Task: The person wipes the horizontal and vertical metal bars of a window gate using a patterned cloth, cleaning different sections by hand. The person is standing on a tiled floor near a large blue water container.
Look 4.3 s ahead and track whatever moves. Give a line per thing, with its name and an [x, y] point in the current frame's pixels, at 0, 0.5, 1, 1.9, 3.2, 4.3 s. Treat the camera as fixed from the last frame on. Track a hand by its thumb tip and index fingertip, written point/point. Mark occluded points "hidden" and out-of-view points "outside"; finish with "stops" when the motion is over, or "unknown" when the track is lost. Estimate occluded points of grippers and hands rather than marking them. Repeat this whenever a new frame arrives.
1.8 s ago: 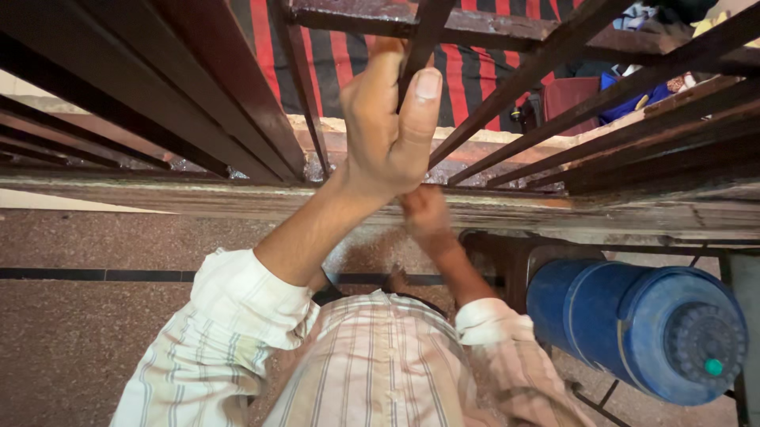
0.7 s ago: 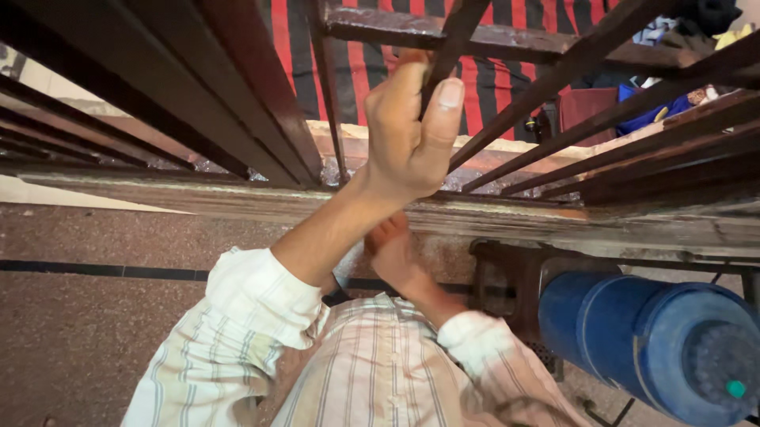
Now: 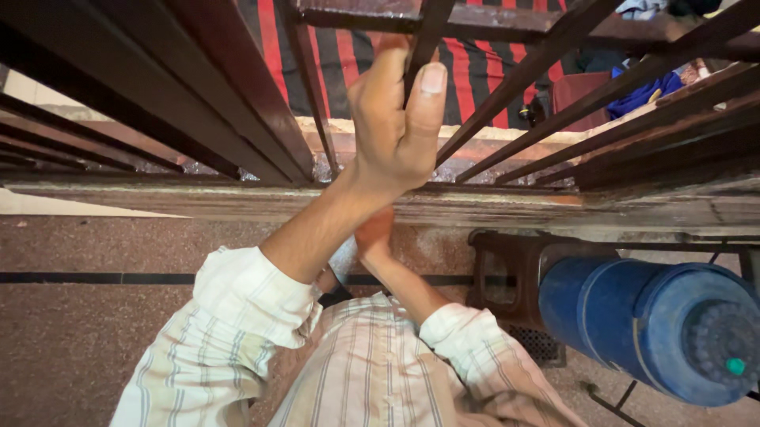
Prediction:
yellow patterned cloth: hidden hidden hidden [543, 195] [541, 182] [528, 186]
left hand: [434, 70]/[431, 74] [441, 73]/[436, 78] [443, 71]/[431, 79] [421, 62]/[427, 32] [401, 60]/[405, 55] [399, 59]/[407, 50]
right hand: [356, 195]/[356, 183] [359, 188]/[355, 175] [383, 190]/[378, 189] [558, 193]/[559, 199] [541, 184]/[546, 177] [527, 193]/[542, 179]

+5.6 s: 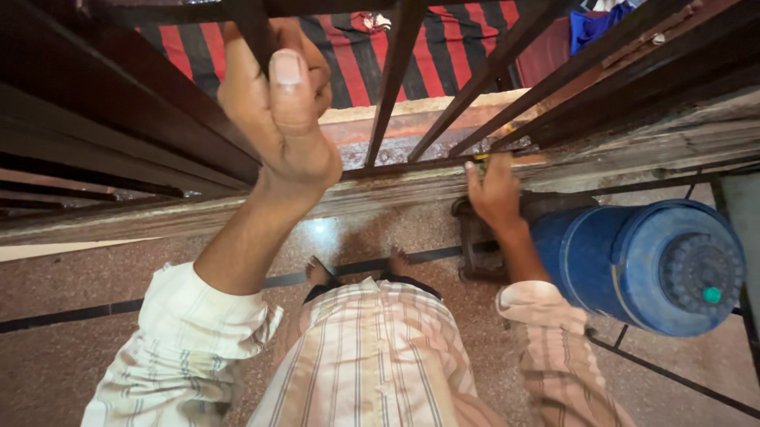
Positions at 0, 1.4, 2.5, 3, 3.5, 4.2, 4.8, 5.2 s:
yellow patterned cloth: [482, 159] [380, 204] [389, 207] [393, 206] [392, 203] [391, 196] [388, 178] [380, 186]
left hand: [283, 61]/[299, 33] [298, 59]/[307, 31] [383, 203]/[378, 207] [368, 193]/[364, 189] [379, 200]/[374, 204] [377, 205]/[376, 199] [363, 184]/[358, 174] [371, 196]/[360, 180]
right hand: [466, 166]/[484, 150] [398, 192]/[392, 182] [419, 188]/[411, 180] [407, 191]/[397, 191] [399, 195]/[389, 188] [393, 202]/[391, 185] [377, 167]/[377, 157] [379, 178]/[382, 175]

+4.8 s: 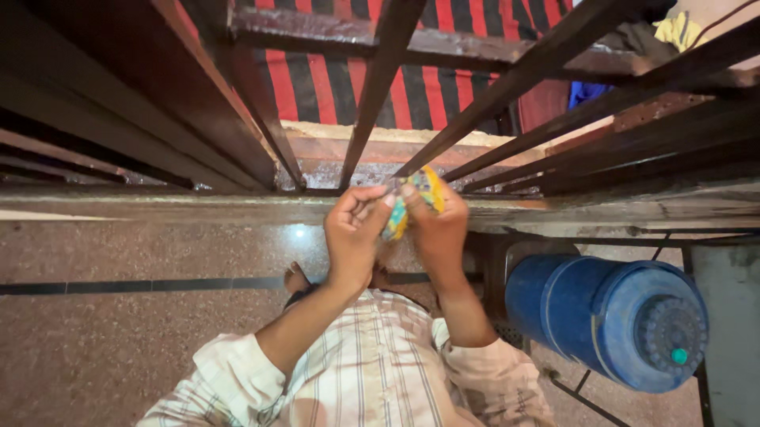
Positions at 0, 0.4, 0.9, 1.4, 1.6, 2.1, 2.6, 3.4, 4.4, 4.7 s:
yellow patterned cloth: [413, 198] [399, 203] [399, 212] [440, 202] [419, 195] [319, 198] [425, 197] hidden [440, 196] [309, 207]
left hand: [388, 201]/[384, 190] [390, 213]/[381, 195] [375, 211]/[377, 202] [371, 217]/[382, 202] [361, 225]/[371, 218] [337, 248]/[338, 240] [298, 210]/[291, 201] [301, 78]/[300, 65] [274, 73]/[276, 65] [300, 77]/[274, 27]
right hand: [405, 187]/[405, 177] [399, 196]/[401, 193] [404, 222]/[406, 205] [438, 206]/[444, 190] [418, 200]/[427, 184] [323, 207]/[321, 192] [429, 212]/[433, 208] [316, 214]/[317, 209] [440, 205]/[443, 193] [321, 218]/[318, 200]

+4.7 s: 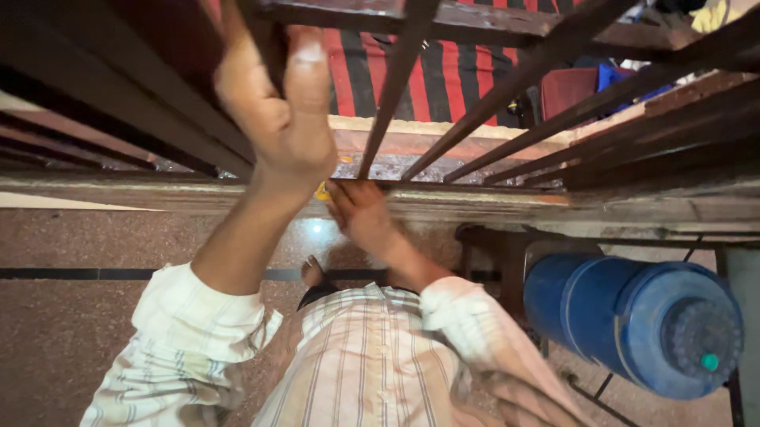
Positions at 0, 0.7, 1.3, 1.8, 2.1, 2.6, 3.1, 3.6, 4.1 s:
yellow patterned cloth: [323, 191] [514, 198] [510, 192] [426, 194] [344, 195] [336, 200] [346, 190] [360, 191] [499, 190]
left hand: [310, 39]/outside [293, 25]/[271, 0] [284, 25]/[269, 9] [298, 26]/outside [313, 33]/outside [317, 36]/outside [307, 23]/outside [314, 34]/outside [292, 22]/outside
right hand: [335, 203]/[332, 184] [514, 199]/[521, 189] [541, 187]/[538, 170] [445, 190]/[446, 183] [357, 189]/[354, 182] [346, 188]/[344, 176] [363, 185]/[360, 175] [380, 186]/[384, 175] [517, 186]/[520, 173]

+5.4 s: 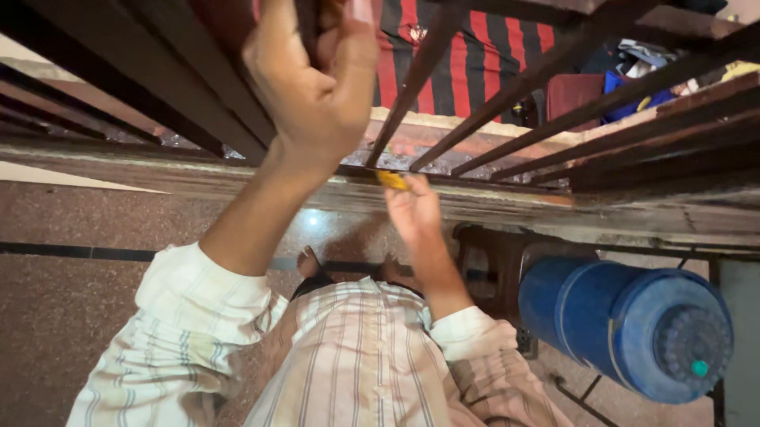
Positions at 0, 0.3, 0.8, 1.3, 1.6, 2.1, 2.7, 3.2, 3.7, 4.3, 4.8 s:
yellow patterned cloth: [393, 180] [479, 186] [478, 206] [496, 163] [484, 156] [644, 105] [462, 168] [627, 88] [478, 156] [563, 112] [511, 144]
left hand: [354, 3]/outside outside outside [334, 6]/outside [335, 4]/outside outside [330, 3]/outside outside [331, 10]/outside outside outside
right hand: [408, 175]/[410, 168] [494, 185]/[497, 177] [494, 216]/[503, 194] [480, 172]/[517, 146] [467, 133]/[481, 136] [635, 49]/[665, 23] [451, 153]/[462, 152] [617, 73]/[610, 58] [476, 154]/[472, 146] [562, 108]/[559, 81] [503, 135]/[498, 126]

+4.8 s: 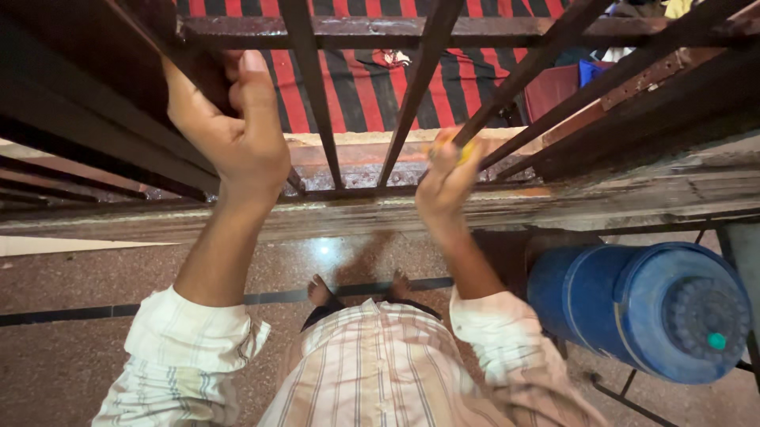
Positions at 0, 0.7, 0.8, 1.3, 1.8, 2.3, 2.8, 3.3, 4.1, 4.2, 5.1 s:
yellow patterned cloth: [461, 151] [479, 179] [482, 142] [426, 127] [421, 148] [429, 193] [410, 109] [412, 144] [390, 177] [386, 183] [408, 155]
left hand: [252, 54]/[232, 35] [267, 61]/[243, 31] [266, 54]/[252, 41] [258, 57]/[235, 30] [265, 69]/[200, 16] [264, 63]/[188, 9] [266, 65]/[203, 12] [267, 62]/[254, 55] [271, 68]/[194, 11] [271, 64]/[196, 11] [273, 70]/[225, 28]
right hand: [449, 144]/[446, 136] [487, 178]/[503, 157] [491, 145]/[513, 116] [421, 123]/[433, 79] [383, 125]/[397, 136] [412, 182]/[426, 161] [427, 107]/[429, 69] [426, 167]/[413, 111] [387, 171]/[390, 157] [382, 184]/[389, 169] [411, 155]/[406, 140]

